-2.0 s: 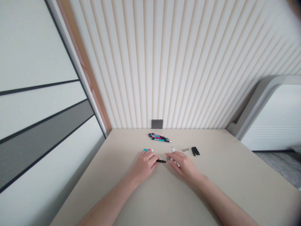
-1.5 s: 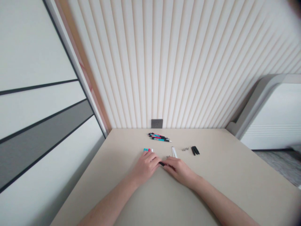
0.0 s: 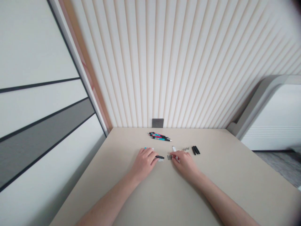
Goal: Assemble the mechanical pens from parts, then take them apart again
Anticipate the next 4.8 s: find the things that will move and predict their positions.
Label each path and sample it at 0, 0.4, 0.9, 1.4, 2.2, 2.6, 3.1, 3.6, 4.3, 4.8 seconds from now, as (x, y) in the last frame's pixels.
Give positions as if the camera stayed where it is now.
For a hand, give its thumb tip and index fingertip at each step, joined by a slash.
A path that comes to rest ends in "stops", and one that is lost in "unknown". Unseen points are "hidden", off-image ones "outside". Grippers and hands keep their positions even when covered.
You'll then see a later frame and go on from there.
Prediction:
black pen grip tube: (159, 157) (159, 158) (160, 158) (165, 160) (199, 149) stops
left hand: (158, 159)/(158, 158) (158, 159)/(158, 158) (158, 159)/(159, 159) (160, 161)/(163, 157) (153, 157)/(155, 156) (152, 156)/(155, 157) (152, 155)/(155, 154) (147, 150)/(151, 149) (147, 150)/(151, 150) (143, 147)/(145, 145)
right hand: (174, 158)/(170, 155) (174, 159)/(169, 156) (172, 157)/(168, 156) (168, 161)/(164, 159) (200, 148)/(199, 148) (201, 148)/(199, 148) (201, 149)/(198, 148) (202, 148)/(200, 148) (173, 144)/(170, 142) (168, 140)/(168, 140)

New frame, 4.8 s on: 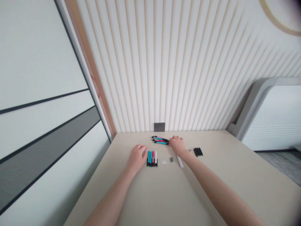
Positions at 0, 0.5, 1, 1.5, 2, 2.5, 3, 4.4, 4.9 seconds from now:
teal pen barrel: (161, 143) (158, 153) (159, 153) (159, 152) (158, 152) (158, 152) (158, 152) (160, 154) (161, 156)
black pen grip tube: (167, 144) (167, 154) (168, 153) (168, 151) (167, 152) (167, 150) (167, 150) (169, 156) (170, 156)
silver pen tip: hidden hidden hidden (172, 152) (172, 151) (178, 146) (190, 150) hidden hidden
left hand: (147, 150)/(149, 149) (154, 154)/(157, 152) (155, 155)/(156, 152) (154, 154)/(155, 153) (154, 154)/(155, 153) (153, 153)/(154, 154) (153, 153)/(155, 153) (156, 157)/(159, 155) (157, 158)/(159, 156)
right hand: (170, 143)/(170, 143) (170, 155)/(169, 156) (174, 151)/(173, 158) (174, 152)/(170, 153) (173, 152)/(171, 153) (180, 147)/(178, 146) (193, 151)/(190, 151) (172, 155)/(171, 162) (173, 155)/(172, 162)

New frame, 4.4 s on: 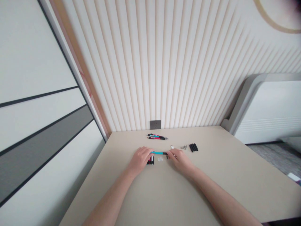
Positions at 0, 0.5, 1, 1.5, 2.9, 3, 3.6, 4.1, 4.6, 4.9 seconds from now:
teal pen barrel: (157, 153) (157, 154) (158, 154) (158, 154) (153, 148) (155, 150) (157, 154) (156, 156) (154, 151) (147, 145)
black pen grip tube: (165, 154) (166, 154) (166, 154) (167, 154) (175, 153) (175, 153) (171, 158) (170, 163) (170, 159) (173, 157)
white pen refill: hidden hidden hidden hidden (167, 149) (168, 149) (163, 152) (164, 154) (164, 156) (167, 152)
left hand: (153, 155)/(155, 153) (153, 156)/(156, 154) (154, 155)/(155, 154) (154, 156)/(155, 155) (150, 151)/(151, 149) (151, 152)/(152, 151) (155, 156)/(156, 153) (155, 155)/(155, 153) (151, 151)/(150, 147) (144, 147)/(145, 146)
right hand: (168, 152)/(168, 159) (169, 153)/(169, 159) (168, 154)/(166, 155) (167, 156)/(164, 155) (171, 152)/(169, 152) (171, 152)/(168, 149) (165, 157)/(160, 157) (162, 162)/(162, 167) (164, 158)/(162, 161) (167, 155)/(165, 158)

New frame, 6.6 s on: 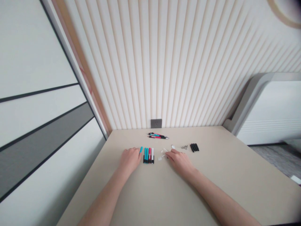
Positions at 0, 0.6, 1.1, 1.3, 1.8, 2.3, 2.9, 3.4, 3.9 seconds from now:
left hand: (141, 152)/(139, 155) (143, 153)/(141, 156) (147, 152)/(147, 154) (154, 157)/(155, 156) (159, 163)/(161, 161) (159, 163)/(164, 161) (158, 161)/(159, 159) (160, 160)/(161, 158) (161, 160)/(162, 159)
right hand: (169, 156)/(167, 157) (168, 154)/(164, 154) (167, 156)/(165, 157) (166, 158)/(165, 159) (165, 157)/(164, 159) (165, 157)/(164, 159) (165, 159)/(164, 161) (166, 155)/(161, 149) (164, 156)/(158, 149)

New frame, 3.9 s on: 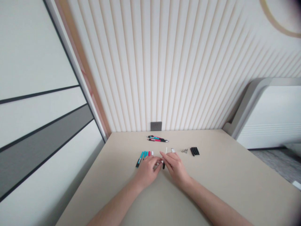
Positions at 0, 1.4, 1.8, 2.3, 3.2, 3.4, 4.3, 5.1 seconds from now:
black pen grip tube: (164, 165) (161, 160) (161, 160) (161, 160) (162, 162) (161, 163) (160, 161) (160, 161)
white pen refill: (166, 153) (182, 143) (178, 158) (180, 160) hidden hidden hidden hidden
left hand: (161, 164)/(163, 163) (160, 163)/(165, 156) stops
right hand: (164, 160)/(159, 153) (181, 145)/(180, 141) (180, 155)/(174, 155) (181, 157)/(175, 158) (169, 158)/(166, 160) (165, 161)/(165, 165) (175, 156)/(176, 162) (175, 158)/(172, 159)

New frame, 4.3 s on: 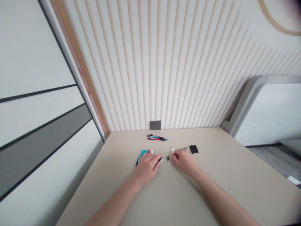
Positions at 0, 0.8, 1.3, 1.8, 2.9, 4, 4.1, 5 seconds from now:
right hand: (174, 155)/(175, 160) (174, 156)/(171, 158) (174, 157)/(170, 156) (173, 158)/(170, 159) (171, 159)/(168, 155) (173, 158)/(170, 158) (172, 159)/(170, 159) (171, 160)/(167, 156)

